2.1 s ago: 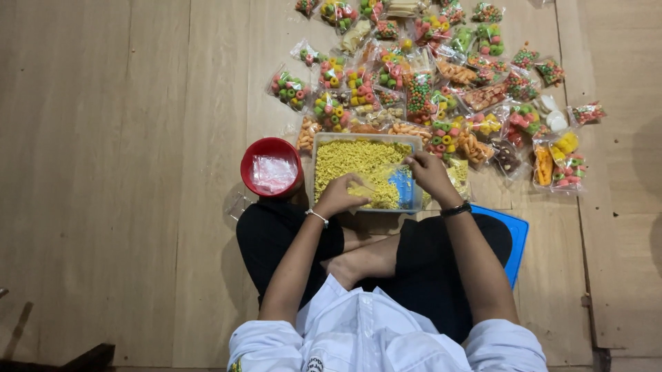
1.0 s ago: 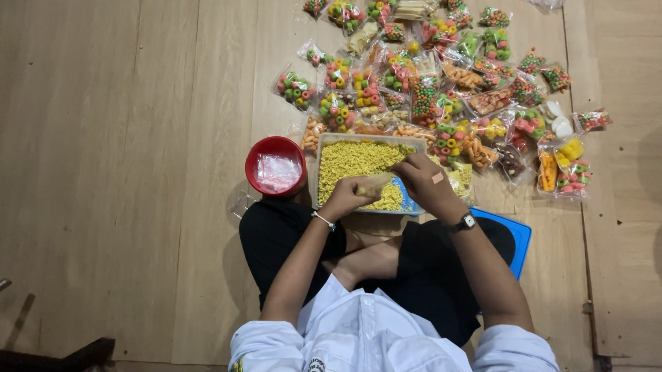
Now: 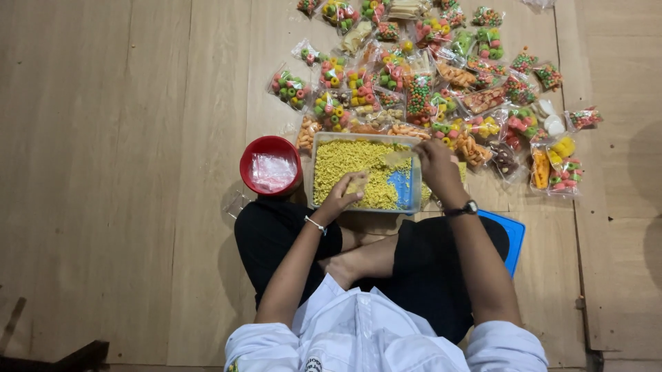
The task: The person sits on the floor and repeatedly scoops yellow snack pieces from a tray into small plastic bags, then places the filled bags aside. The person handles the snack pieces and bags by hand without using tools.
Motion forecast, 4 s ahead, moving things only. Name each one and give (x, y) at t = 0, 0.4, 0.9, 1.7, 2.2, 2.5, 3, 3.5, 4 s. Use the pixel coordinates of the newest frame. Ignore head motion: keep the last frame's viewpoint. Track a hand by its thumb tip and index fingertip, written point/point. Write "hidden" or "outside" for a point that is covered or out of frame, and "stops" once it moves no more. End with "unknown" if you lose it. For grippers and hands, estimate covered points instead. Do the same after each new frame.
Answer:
small clear plastic bag of yellow snack pieces: (356, 185) (347, 181) (351, 180) (366, 180) (365, 183) (371, 184) (367, 184) (362, 177) (354, 179)
clear plastic spoon: (401, 156) (385, 180) (400, 175) (375, 173) (386, 173) (388, 176) (394, 177) (407, 173) (383, 180)
left hand: (364, 193)/(364, 173) (363, 189)/(348, 171) (366, 193)/(350, 170) (379, 192)/(364, 169) (375, 198)/(369, 176) (375, 195)/(374, 180) (374, 195)/(372, 177) (374, 192)/(366, 175) (367, 185)/(362, 171)
right hand: (413, 150)/(413, 151) (385, 178)/(381, 179) (411, 166)/(409, 170) (379, 170)/(378, 170) (393, 168)/(394, 169) (396, 169)/(393, 171) (413, 172)/(407, 172) (420, 168)/(420, 169) (386, 182)/(383, 182)

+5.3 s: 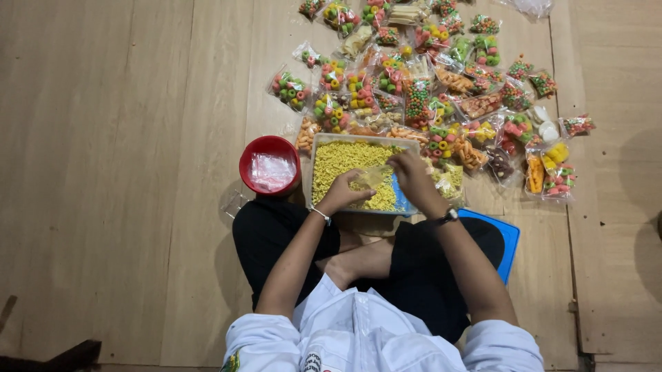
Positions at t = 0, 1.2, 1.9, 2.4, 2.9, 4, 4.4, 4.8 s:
small clear plastic bag of yellow snack pieces: (365, 180) (354, 176) (354, 178) (354, 179) (358, 184) (369, 179) (372, 188) (350, 177)
clear plastic spoon: (384, 168) (378, 181) (396, 176) (397, 174) (399, 173) (386, 167) (383, 175) (403, 159)
left hand: (374, 195)/(369, 176) (367, 183)/(363, 169) (365, 184)/(361, 169) (365, 187)/(360, 174) (369, 196)/(361, 181) (375, 194)/(368, 165) (385, 203)/(382, 178) (361, 183)/(352, 172)
right hand: (390, 164)/(387, 162) (379, 177)/(377, 183) (410, 170)/(408, 172) (412, 167)/(410, 171) (416, 164)/(414, 169) (391, 161)/(391, 161) (385, 169)/(385, 169) (415, 153)/(416, 157)

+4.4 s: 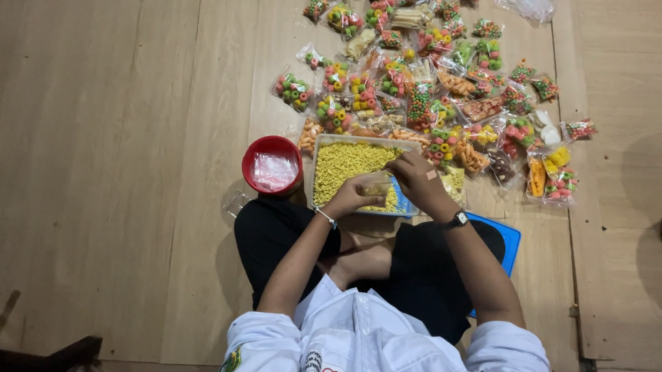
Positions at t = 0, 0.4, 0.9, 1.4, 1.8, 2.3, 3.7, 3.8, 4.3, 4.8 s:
small clear plastic bag of yellow snack pieces: (374, 188) (353, 177) (356, 179) (355, 178) (358, 181) (363, 189) (360, 183) (360, 182) (357, 177) (356, 175)
clear plastic spoon: (385, 175) (405, 160) (385, 181) (400, 176) (402, 173) (397, 169) (409, 163) (408, 164) (394, 173) (398, 176)
left hand: (387, 203)/(384, 178) (363, 184)/(355, 173) (365, 182)/(360, 172) (363, 184)/(356, 173) (365, 188)/(359, 177) (372, 201)/(366, 186) (374, 197)/(368, 182) (373, 197)/(366, 180) (372, 185)/(369, 164) (358, 174)/(365, 158)
right hand: (388, 169)/(387, 169) (417, 154)/(418, 158) (390, 176)/(386, 178) (413, 169)/(409, 172) (423, 166)/(418, 168) (415, 159)/(411, 163) (429, 157)/(425, 157) (426, 158)/(422, 159) (402, 167)/(398, 169) (405, 169)/(403, 173)

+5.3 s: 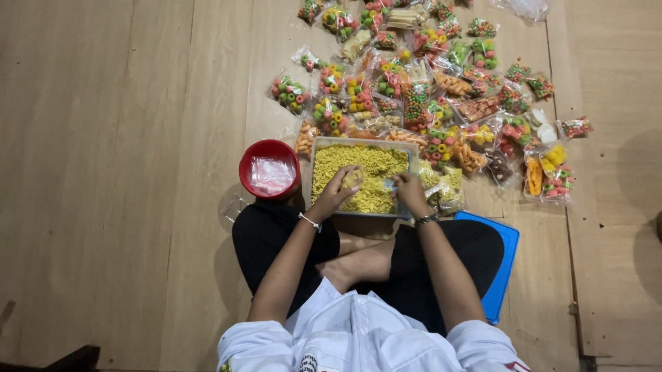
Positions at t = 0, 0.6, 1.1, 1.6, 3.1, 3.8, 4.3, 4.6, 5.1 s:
small clear plastic bag of yellow snack pieces: (352, 179) (355, 186) (371, 184) (374, 187) (349, 187) (359, 187) (373, 189) (376, 195) (378, 197)
clear plastic spoon: (386, 184) (399, 176) (384, 174) (392, 179) (397, 188) (395, 172) (391, 175) (394, 181) (399, 186)
left hand: (358, 186)/(358, 166) (368, 201)/(356, 179) (380, 207)/(373, 170) (383, 204)/(382, 175) (350, 187)/(353, 169) (370, 203)/(359, 177) (373, 206)/(368, 183) (378, 208)/(376, 177) (385, 217)/(384, 196)
right hand: (392, 178)/(389, 180) (419, 169)/(413, 170) (389, 172)/(384, 170) (405, 177)/(398, 176) (412, 179)/(409, 180) (418, 167)/(413, 162) (411, 176)/(404, 173) (422, 184)/(411, 180) (430, 183)/(413, 185)

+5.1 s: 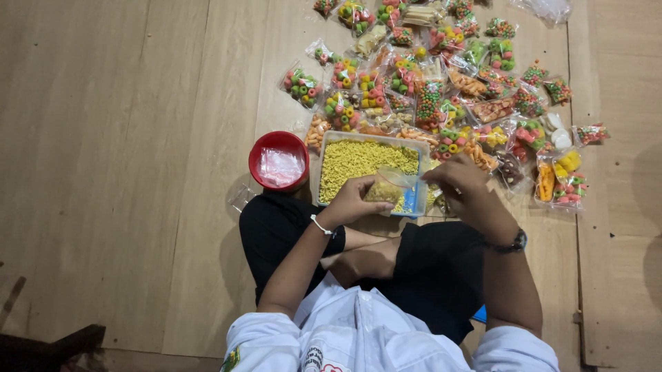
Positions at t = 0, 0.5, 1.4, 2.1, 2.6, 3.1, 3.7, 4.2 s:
small clear plastic bag of yellow snack pieces: (386, 190) (382, 192) (348, 183) (344, 184) (353, 180) (366, 179) (369, 176) (371, 184)
clear plastic spoon: (408, 180) (410, 181) (413, 161) (390, 181) (411, 172) (395, 170) (395, 168) (395, 175)
left hand: (391, 211)/(392, 190) (394, 211)/(392, 184) (357, 199)/(357, 168) (348, 196)/(354, 168) (364, 193)/(358, 167) (375, 192)/(365, 167) (379, 193)/(377, 169) (383, 197)/(382, 174)
right hand: (439, 178)/(422, 180) (439, 185)/(427, 183) (428, 158)/(424, 157) (395, 175)/(390, 178) (431, 167)/(423, 167) (414, 163)/(406, 163) (421, 166)/(409, 164) (418, 173)/(407, 172)

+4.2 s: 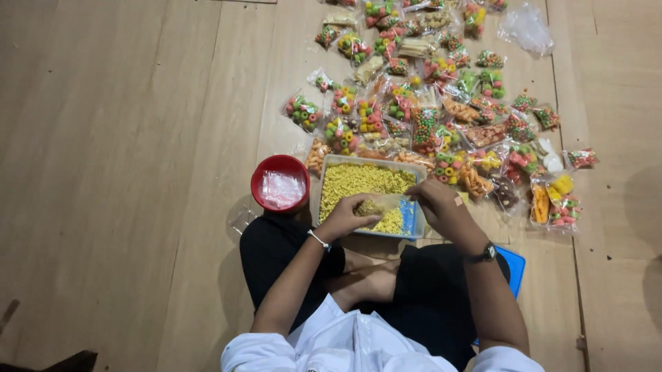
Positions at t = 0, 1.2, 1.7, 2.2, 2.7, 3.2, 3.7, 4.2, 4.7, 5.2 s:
small clear plastic bag of yellow snack pieces: (370, 207) (363, 202) (349, 197) (355, 197) (359, 200) (368, 197) (373, 203) stops
clear plastic spoon: (394, 198) (407, 194) (386, 200) (408, 194) (401, 187) (383, 189) (390, 194) (398, 197) (397, 196) (392, 199)
left hand: (383, 220)/(381, 197) (376, 218)/(368, 196) (363, 206)/(356, 185) (361, 213)/(357, 184) (367, 215)/(359, 194) (380, 213)/(368, 185) (384, 223)/(377, 200) (386, 224)/(381, 200) (384, 223)/(379, 202) (389, 221)/(380, 208)
right hand: (416, 197)/(406, 195) (413, 192)/(411, 192) (387, 198)/(385, 198) (422, 189)/(419, 190) (416, 182)/(410, 182) (391, 188)/(384, 186) (404, 190)/(402, 190) (414, 194)/(408, 193) (414, 194)/(409, 196) (404, 194)/(399, 196)

